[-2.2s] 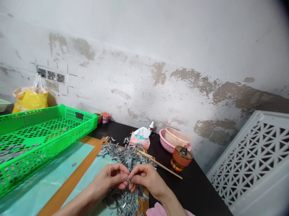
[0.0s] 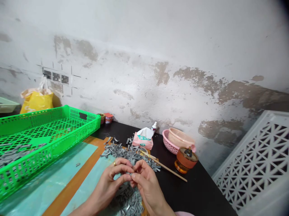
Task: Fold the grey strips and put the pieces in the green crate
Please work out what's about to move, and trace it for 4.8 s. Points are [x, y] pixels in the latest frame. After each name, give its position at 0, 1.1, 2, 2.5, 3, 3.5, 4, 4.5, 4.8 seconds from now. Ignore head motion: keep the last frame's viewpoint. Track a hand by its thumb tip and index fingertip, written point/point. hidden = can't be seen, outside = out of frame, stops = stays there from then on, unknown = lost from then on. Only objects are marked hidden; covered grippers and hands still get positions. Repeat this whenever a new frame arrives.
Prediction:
grey strip: [131, 175] [131, 178] [130, 170] [101, 148] hidden hidden hidden hidden hidden
left hand: [133, 174]/[134, 176] [133, 178]/[130, 182] [131, 167]/[127, 172] [101, 147]/[99, 147] unknown
right hand: [131, 175]/[136, 171] [130, 179]/[133, 176] [130, 170]/[131, 171] [124, 192]/[118, 192] [127, 188]/[122, 191] [129, 175]/[130, 173] [134, 170]/[135, 170] [131, 173]/[133, 172] [128, 178]/[129, 178]

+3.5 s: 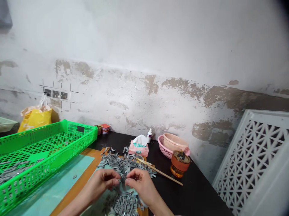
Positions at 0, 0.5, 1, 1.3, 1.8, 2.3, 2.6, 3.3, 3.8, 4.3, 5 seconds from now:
grey strip: [125, 178] [128, 177] [126, 180] [123, 182] [122, 182] [122, 183] [122, 184] [122, 185] [122, 185] [123, 188] [126, 185]
left hand: [121, 181]/[120, 185] [114, 188]/[119, 191] [118, 180]/[117, 182] [119, 177]/[119, 176] [121, 180]/[119, 178] [121, 180]/[119, 179] [121, 180]/[119, 180] [122, 181]/[120, 182] [122, 182]/[120, 181] [123, 185]/[122, 183] [123, 183]/[121, 181]
right hand: [124, 182]/[125, 180] [128, 176]/[130, 176] [126, 180]/[128, 179] [123, 185]/[125, 185] [124, 184]/[126, 187] [124, 185]/[126, 187] [124, 187]/[126, 188] [122, 186]/[125, 189] [123, 186]/[124, 190] [122, 191]/[125, 188] [125, 184]/[123, 183]

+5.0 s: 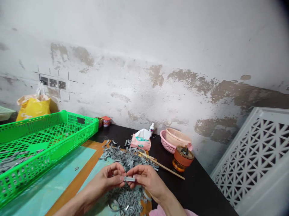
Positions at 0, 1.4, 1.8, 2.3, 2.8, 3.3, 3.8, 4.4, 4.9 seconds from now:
grey strip: [130, 179] [127, 181] [127, 180] [129, 172] [126, 171] [124, 175] [125, 174] [128, 171] [127, 171]
left hand: [127, 177]/[124, 174] [129, 180]/[125, 177] [128, 178]/[123, 175] [128, 176]/[127, 175] [125, 171]/[122, 171] [124, 171]/[123, 171] [125, 171]/[123, 171] [129, 172]/[127, 171] [129, 172]/[125, 173]
right hand: [130, 178]/[127, 177] [124, 185]/[126, 179] [127, 180]/[128, 180] [133, 169]/[134, 169] [129, 173]/[130, 167] [129, 175]/[122, 180] [127, 177]/[126, 179] [127, 174]/[128, 170] [127, 173]/[130, 168]

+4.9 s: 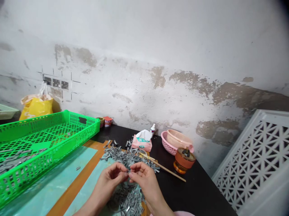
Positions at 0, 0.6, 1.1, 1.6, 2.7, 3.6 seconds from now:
grey strip: [129, 172] [129, 173] [128, 175] [126, 179] [129, 175] [127, 182]
left hand: [130, 173]/[127, 174] [131, 173]/[127, 174] [131, 176]/[131, 174] [129, 178]/[129, 180] [128, 176]/[127, 178] [126, 183]/[125, 190]
right hand: [128, 174]/[131, 169] [129, 174]/[133, 169] [130, 175]/[136, 168] [128, 179]/[134, 172] [132, 174]/[135, 172] [130, 184]/[132, 178]

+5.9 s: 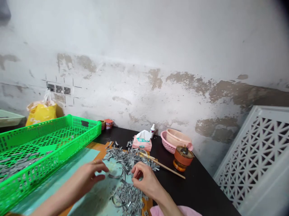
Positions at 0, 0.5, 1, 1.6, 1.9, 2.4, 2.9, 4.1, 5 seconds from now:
grey strip: [131, 173] [129, 173] [129, 173] [129, 176] [128, 175] [129, 174] [128, 184] [131, 179] [131, 181]
left hand: [105, 175]/[109, 175] [128, 175]/[124, 176] [129, 172]/[128, 173] [130, 174]/[130, 175] [129, 174]/[129, 173] [131, 177]/[132, 172] [133, 189]/[129, 185] [132, 177]/[129, 179] [133, 176]/[131, 181]
right hand: [135, 181]/[134, 182] [129, 174]/[132, 173] [128, 175]/[129, 173] [128, 178]/[132, 168] [128, 176]/[133, 166] [128, 175]/[134, 167] [128, 181]/[133, 168] [131, 178]/[134, 179] [131, 181]/[132, 181]

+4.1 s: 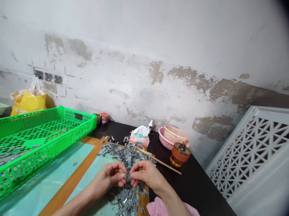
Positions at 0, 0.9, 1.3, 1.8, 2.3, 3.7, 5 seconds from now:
grey strip: [128, 176] [127, 178] [126, 176] [125, 167] [124, 166] [125, 179] [128, 174]
left hand: [129, 174]/[126, 176] [131, 173]/[128, 178] [128, 174]/[126, 176] [122, 163]/[121, 163] [127, 167]/[126, 167] [130, 175]/[126, 177] [128, 176]/[130, 177]
right hand: [129, 176]/[131, 176] [128, 178]/[129, 178] [125, 178]/[126, 174] [130, 169]/[131, 169] [125, 172]/[127, 168] [125, 180]/[125, 177] [128, 176]/[132, 165]

